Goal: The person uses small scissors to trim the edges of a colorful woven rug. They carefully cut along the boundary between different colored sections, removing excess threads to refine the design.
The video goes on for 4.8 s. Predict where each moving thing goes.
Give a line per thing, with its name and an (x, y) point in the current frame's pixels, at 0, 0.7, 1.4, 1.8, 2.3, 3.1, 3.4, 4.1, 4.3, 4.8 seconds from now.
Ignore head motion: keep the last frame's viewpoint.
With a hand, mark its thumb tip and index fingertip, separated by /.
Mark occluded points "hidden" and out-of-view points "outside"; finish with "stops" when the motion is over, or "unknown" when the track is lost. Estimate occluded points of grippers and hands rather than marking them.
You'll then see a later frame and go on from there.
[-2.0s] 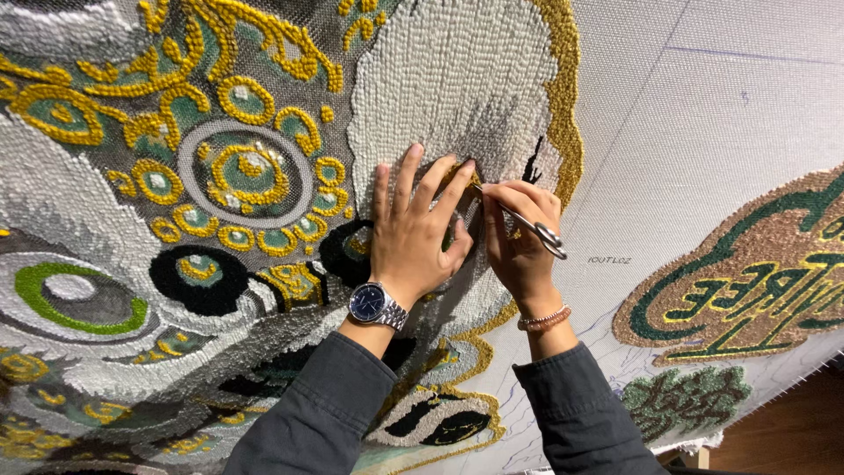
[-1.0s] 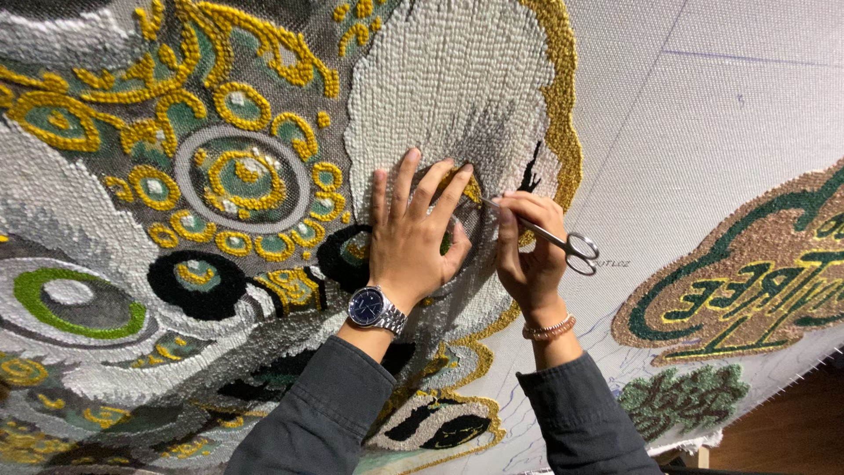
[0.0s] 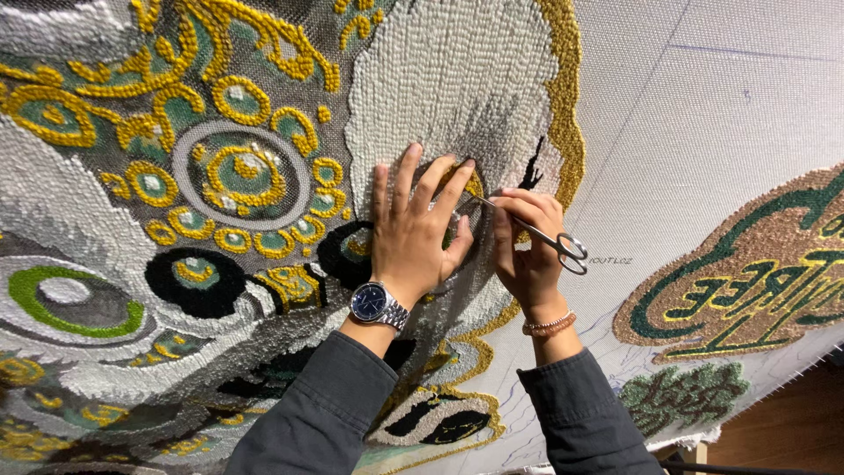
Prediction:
left hand: (462, 220)/(469, 167) (465, 218)/(470, 167) (463, 218)/(469, 167) (462, 216)/(469, 165) (462, 216)/(468, 165) (462, 219)/(467, 167) (461, 220)/(469, 167) (459, 224)/(464, 193) (457, 224)/(465, 201) (459, 227)/(469, 202)

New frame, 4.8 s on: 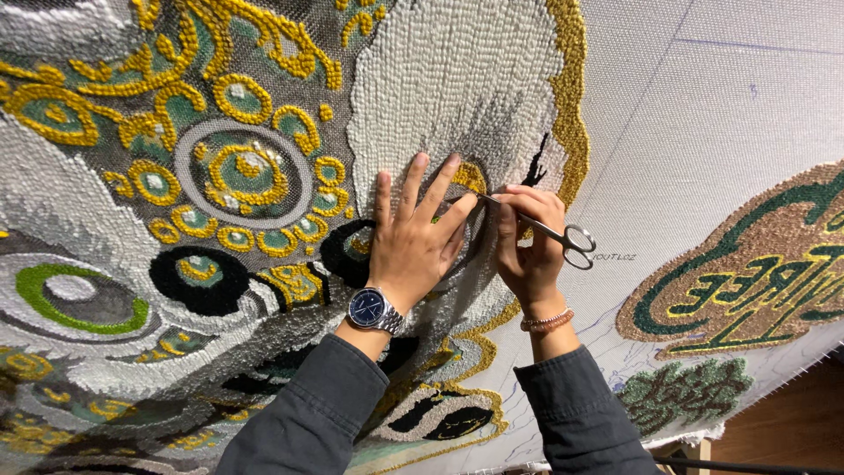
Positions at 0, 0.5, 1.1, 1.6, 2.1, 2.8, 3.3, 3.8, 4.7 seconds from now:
small silver scissors: (541, 227) (559, 237) (551, 238) (550, 239) (591, 238) (593, 220) (552, 218) (546, 215) (540, 215)
left hand: (462, 224)/(473, 200) (458, 226)/(482, 193) (454, 232)/(474, 203) (449, 231)/(481, 206) (465, 241)/(474, 202) (478, 254)/(498, 215) (481, 249)/(482, 191) (478, 249)/(481, 194) (474, 252)/(475, 193)
right hand: (502, 205)/(504, 199) (520, 213)/(519, 204) (511, 215)/(513, 207) (510, 214)/(512, 208) (559, 222)/(553, 216) (556, 214)/(554, 200) (510, 206)/(513, 189) (504, 202)/(506, 187) (497, 202)/(499, 186)

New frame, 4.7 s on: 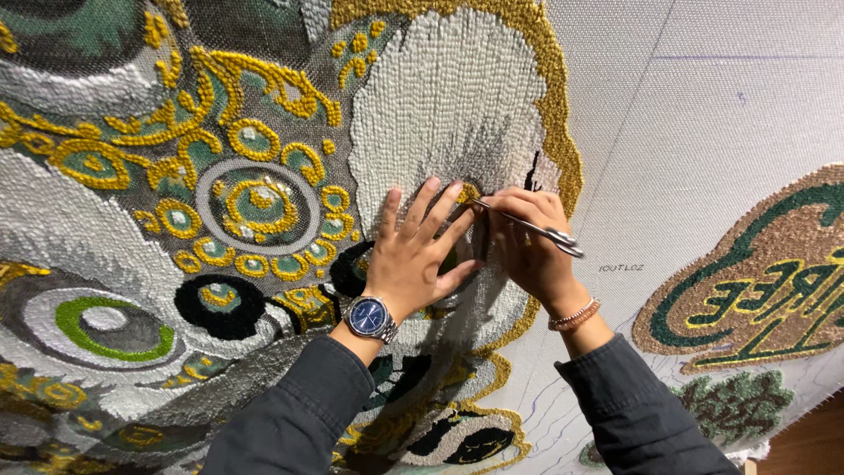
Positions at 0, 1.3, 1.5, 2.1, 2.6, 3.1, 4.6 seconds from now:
small silver scissors: (531, 227) (528, 227) (530, 227) (535, 228) (526, 228) (529, 227) (558, 232)
left hand: (475, 265)/(472, 209) (474, 263)/(471, 209) (475, 266)/(474, 209) (478, 263)/(478, 208) (473, 265)/(473, 209) (473, 262)/(472, 208) (487, 280)/(495, 215)
right hand: (491, 217)/(491, 202) (488, 214)/(491, 201) (491, 214)/(493, 201) (497, 212)/(497, 200) (489, 213)/(489, 202) (490, 215)/(492, 200) (521, 215)/(525, 205)

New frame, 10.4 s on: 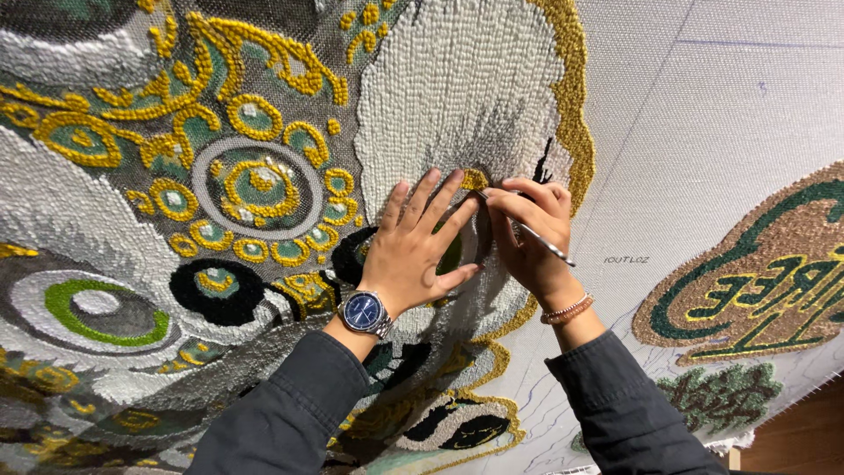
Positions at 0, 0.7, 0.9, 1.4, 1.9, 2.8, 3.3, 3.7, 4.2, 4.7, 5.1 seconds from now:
small silver scissors: (530, 232) (535, 231) (535, 231) (533, 229) (529, 230) (549, 234) (534, 229) stops
left hand: (476, 268)/(474, 198) (477, 267)/(473, 196) (478, 268)/(474, 196) (478, 268)/(472, 194) (481, 269)/(473, 191) (483, 269)/(473, 192) (480, 269)/(471, 195) (479, 265)/(472, 194) (480, 266)/(473, 192) (482, 254)/(468, 177) (481, 251)/(470, 177)
right hand: (494, 204)/(493, 201) (498, 207)/(496, 204) (500, 209)/(501, 207) (498, 204)/(497, 201) (495, 202)/(494, 199) (509, 213)/(514, 205) (497, 204)/(498, 199) stops

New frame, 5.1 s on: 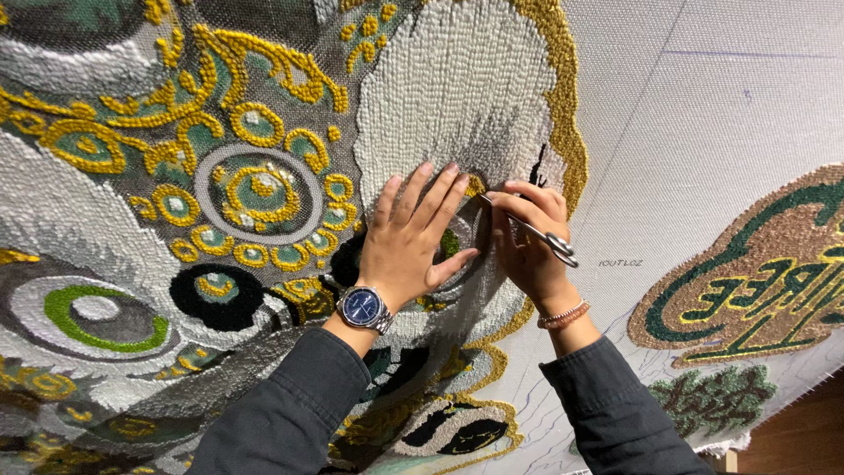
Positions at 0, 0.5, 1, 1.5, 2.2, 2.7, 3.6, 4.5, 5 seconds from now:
small silver scissors: (531, 228) (531, 227) (532, 230) (531, 231) (527, 230) (527, 228) (527, 223) (523, 237) (514, 230)
left hand: (475, 251)/(463, 178) (475, 251)/(462, 177) (473, 250)/(461, 178) (473, 251)/(461, 178) (472, 249)/(461, 178) (473, 249)/(461, 178) (475, 251)/(462, 178) (455, 224)/(440, 179) (451, 218)/(440, 180)
right hand: (494, 208)/(494, 200) (494, 206)/(492, 197) (495, 215)/(496, 204) (493, 209)/(493, 202) (493, 209)/(492, 203) (493, 210)/(491, 203) (490, 207)/(492, 197) (483, 217)/(485, 205) (473, 212)/(474, 199)

